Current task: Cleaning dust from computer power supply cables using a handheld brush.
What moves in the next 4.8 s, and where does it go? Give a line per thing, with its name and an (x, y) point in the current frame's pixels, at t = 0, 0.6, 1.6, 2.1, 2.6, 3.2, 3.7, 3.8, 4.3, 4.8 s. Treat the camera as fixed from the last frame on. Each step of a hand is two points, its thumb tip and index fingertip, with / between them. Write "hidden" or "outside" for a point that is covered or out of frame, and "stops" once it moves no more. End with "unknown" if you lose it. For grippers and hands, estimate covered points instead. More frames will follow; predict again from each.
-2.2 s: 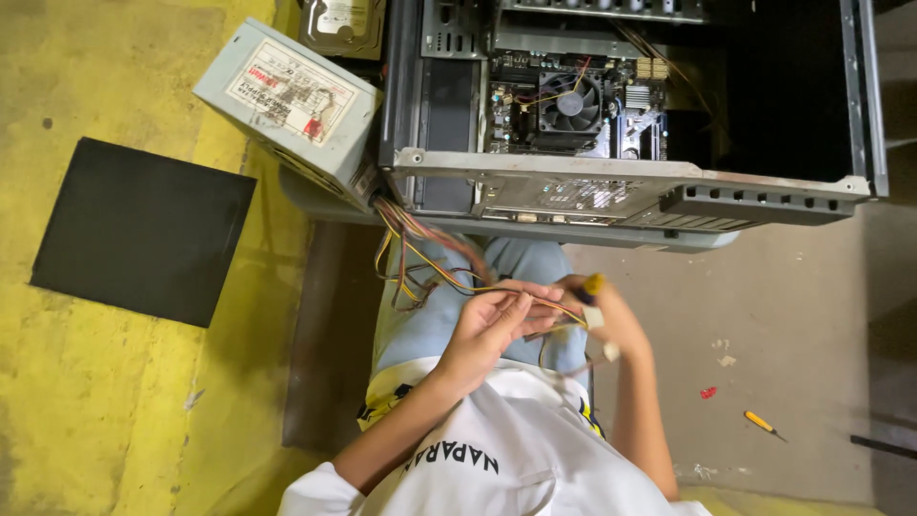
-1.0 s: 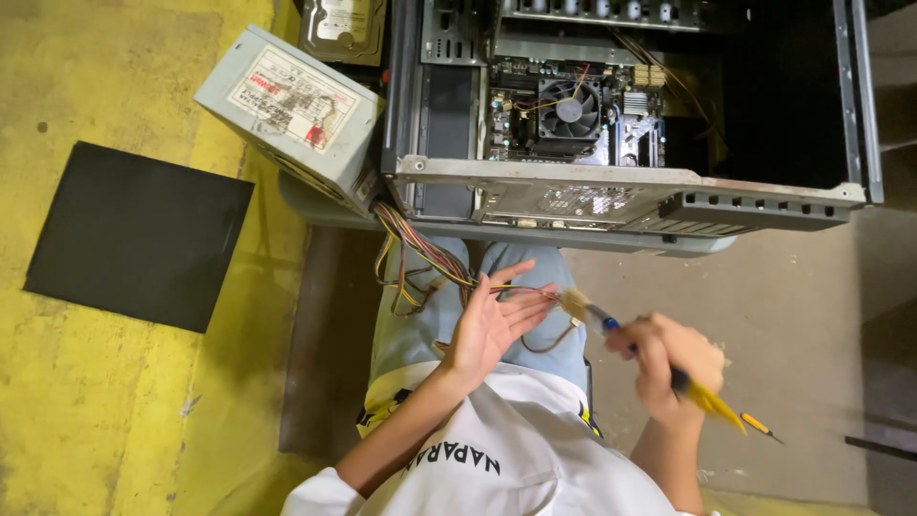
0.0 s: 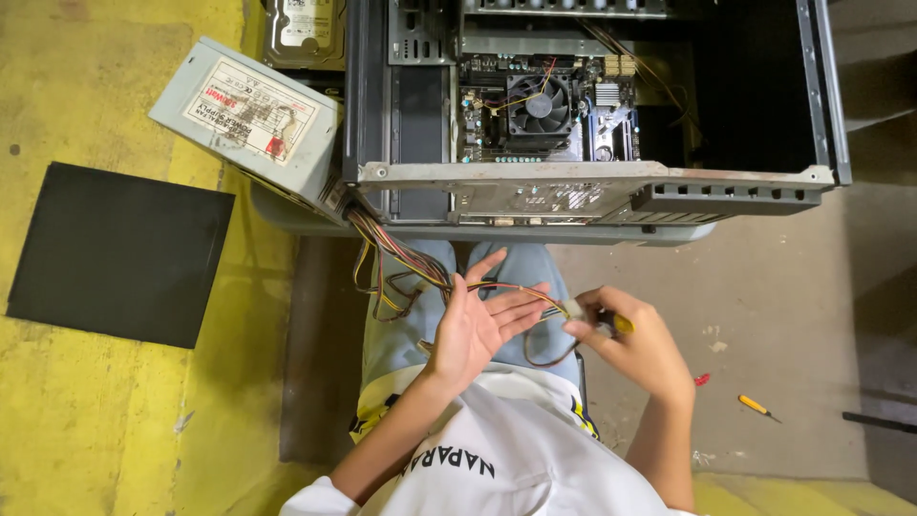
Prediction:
paintbrush with blue and yellow handle: (608, 318) (627, 314) (656, 363) (656, 383) (646, 373) (636, 367) (647, 378) (645, 391) (635, 357) (693, 345)
bundle of multicolored power supply cables: (441, 281) (440, 303) stops
left hand: (448, 270)/(498, 249) (549, 319)/(558, 333) (524, 293)/(575, 302) (523, 287)/(574, 308) (530, 292)/(565, 304) (528, 298)/(560, 296) (514, 297)/(579, 303) (509, 297)/(572, 304) (507, 289)/(549, 291) (511, 293)/(557, 299)
right hand: (570, 330)/(582, 312) (588, 295)/(590, 302) (657, 331)/(625, 341) (672, 371)/(628, 374) (631, 356)/(612, 355) (623, 339)/(608, 359) (641, 359)/(614, 370) (646, 380)/(610, 379) (625, 326)/(611, 345) (694, 306)/(655, 320)

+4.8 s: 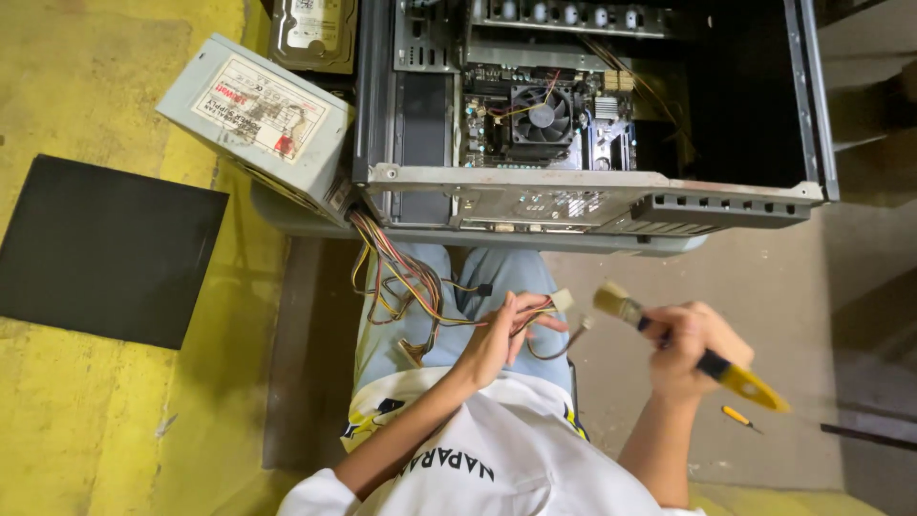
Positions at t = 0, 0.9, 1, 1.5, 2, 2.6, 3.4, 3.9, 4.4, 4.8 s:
paintbrush with blue and yellow handle: (685, 347) (712, 356) (693, 337) (623, 325) (621, 321) (610, 317) (615, 305) (722, 381) (638, 362) (642, 356)
left hand: (507, 296)/(551, 302) (541, 320)/(548, 318) (544, 327)/(554, 322) (535, 328)/(547, 339) (576, 349)/(564, 305) (569, 362)/(567, 296) (554, 357)/(560, 276) (547, 342)/(545, 274) (553, 343)/(551, 277) (547, 342)/(548, 282)
right hand: (686, 309)/(648, 322) (719, 329)/(685, 325) (684, 302)/(659, 306) (585, 289)/(579, 296) (605, 283)/(598, 302) (598, 277)/(582, 293) (564, 292)/(571, 295) (700, 356)/(682, 354) (623, 352)/(609, 352) (634, 340)/(616, 343)

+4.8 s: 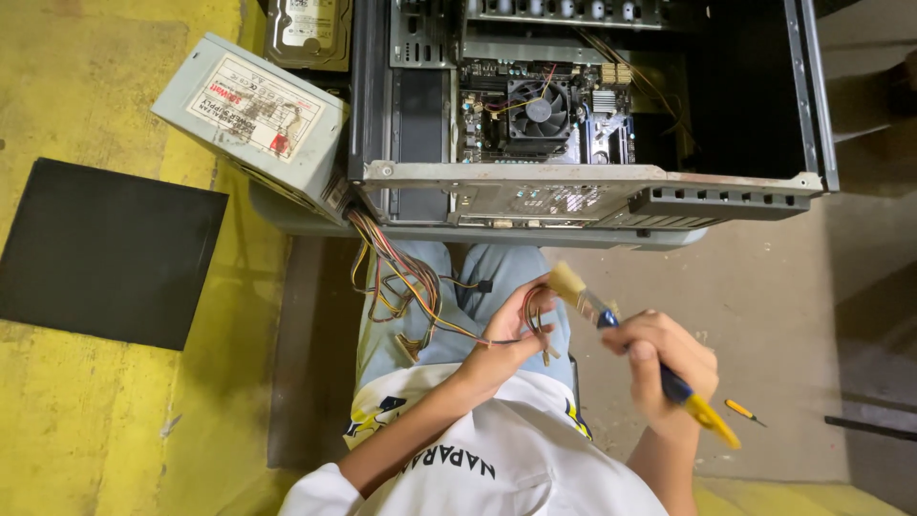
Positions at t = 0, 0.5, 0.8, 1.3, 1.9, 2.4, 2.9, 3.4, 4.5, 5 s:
paintbrush with blue and yellow handle: (642, 354) (618, 365) (702, 372) (696, 372) (649, 378) (628, 332) (649, 338) (624, 324) (661, 392) (654, 392)
left hand: (546, 340)/(548, 279) (540, 337)/(550, 273) (540, 325)/(538, 266) (534, 323)/(527, 270) (521, 337)/(519, 269) (532, 330)/(550, 293) (553, 322)/(527, 282) (510, 274)/(559, 267) (516, 293)/(527, 285) (521, 297)/(532, 292)
right hand: (633, 338)/(615, 341) (598, 345)/(580, 351) (721, 354)/(688, 345) (715, 355)/(677, 343) (659, 364)/(627, 356) (575, 338)/(584, 311) (610, 305)/(613, 314) (600, 318)/(579, 322) (666, 377)/(625, 378) (631, 372)/(613, 384)

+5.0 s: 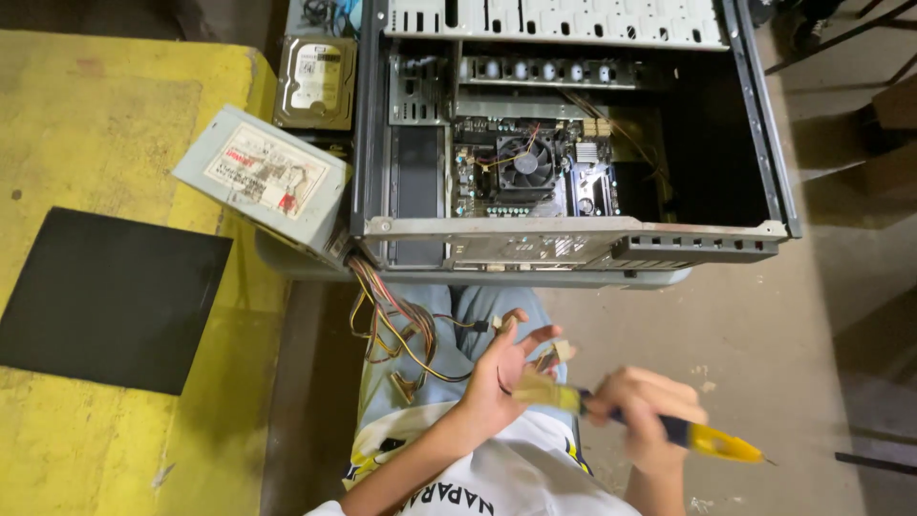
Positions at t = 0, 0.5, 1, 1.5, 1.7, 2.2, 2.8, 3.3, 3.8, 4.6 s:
paintbrush with blue and yellow handle: (639, 417) (614, 415) (636, 404) (652, 411) (640, 420) (684, 407) (679, 436) (607, 382) (607, 389) (593, 394)
left hand: (511, 326)/(521, 321) (498, 320)/(502, 302) (508, 335)/(507, 315) (516, 351)/(514, 316) (518, 351)/(520, 320) (519, 352)/(518, 309) (477, 305)/(525, 304) (484, 307)/(527, 312) (497, 313)/(534, 305) (496, 318)/(544, 305)
right hand: (617, 398)/(600, 410) (582, 394)/(580, 384) (635, 384)/(611, 385) (652, 391)/(625, 385) (639, 412)/(613, 406) (699, 398)/(668, 387) (715, 432)/(665, 423) (597, 356)/(575, 367) (605, 375)/(580, 374) (592, 389)/(565, 383)

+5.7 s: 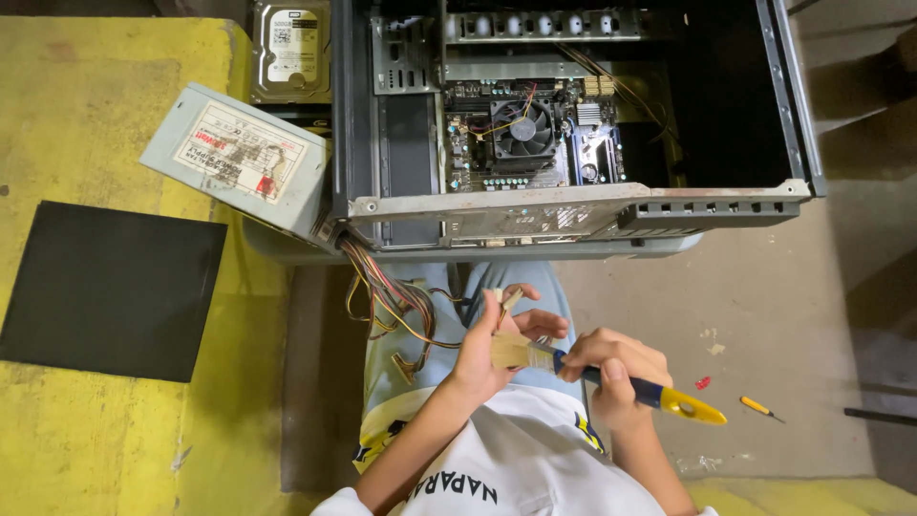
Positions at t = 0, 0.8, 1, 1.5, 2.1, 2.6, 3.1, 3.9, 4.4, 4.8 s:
paintbrush with blue and yellow handle: (608, 377) (623, 388) (674, 384) (642, 402) (628, 375) (624, 399) (595, 380) (718, 392) (659, 379) (626, 395)
left hand: (478, 288)/(533, 294) (482, 291)/(511, 289) (475, 293)/(497, 288) (474, 292)/(500, 287) (477, 295)/(529, 303) (481, 295)/(535, 295) (484, 287)/(533, 287) (458, 292)/(510, 278) (485, 307)/(503, 273) (485, 336)/(501, 270)
right hand: (608, 359)/(573, 364) (630, 384)/(587, 379) (691, 375)/(651, 372) (654, 398)/(606, 401) (656, 369)/(606, 368) (658, 414)/(599, 389) (602, 371)/(555, 371) (756, 385)/(702, 377) (687, 368)/(640, 373) (627, 383)/(587, 382)

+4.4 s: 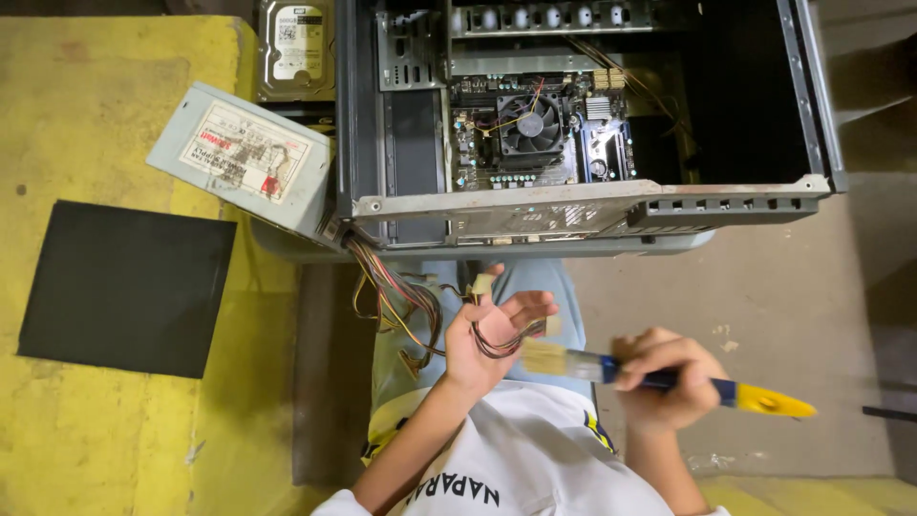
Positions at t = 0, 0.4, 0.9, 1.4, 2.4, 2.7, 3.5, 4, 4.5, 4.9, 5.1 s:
paintbrush with blue and yellow handle: (665, 378) (631, 395) (614, 397) (634, 400) (615, 388) (642, 402) (619, 366) (618, 357) (566, 366) (595, 340) (574, 334)
left hand: (486, 304)/(504, 269) (486, 333)/(503, 266) (494, 344)/(506, 272) (504, 347)/(513, 277) (513, 347)/(539, 292) (502, 293)/(529, 277) (517, 316)/(558, 302) (510, 302)/(577, 336) (506, 295)/(547, 273) (442, 375)/(460, 388) (386, 348)/(366, 318)
right hand: (694, 367)/(645, 372) (631, 383)/(590, 381) (609, 395)/(570, 392) (644, 403)/(598, 387) (609, 378)/(577, 381) (654, 402)/(603, 392) (581, 340)/(575, 364) (623, 342)/(596, 331) (527, 370)/(531, 338) (563, 330)/(565, 321) (548, 326)/(552, 317)

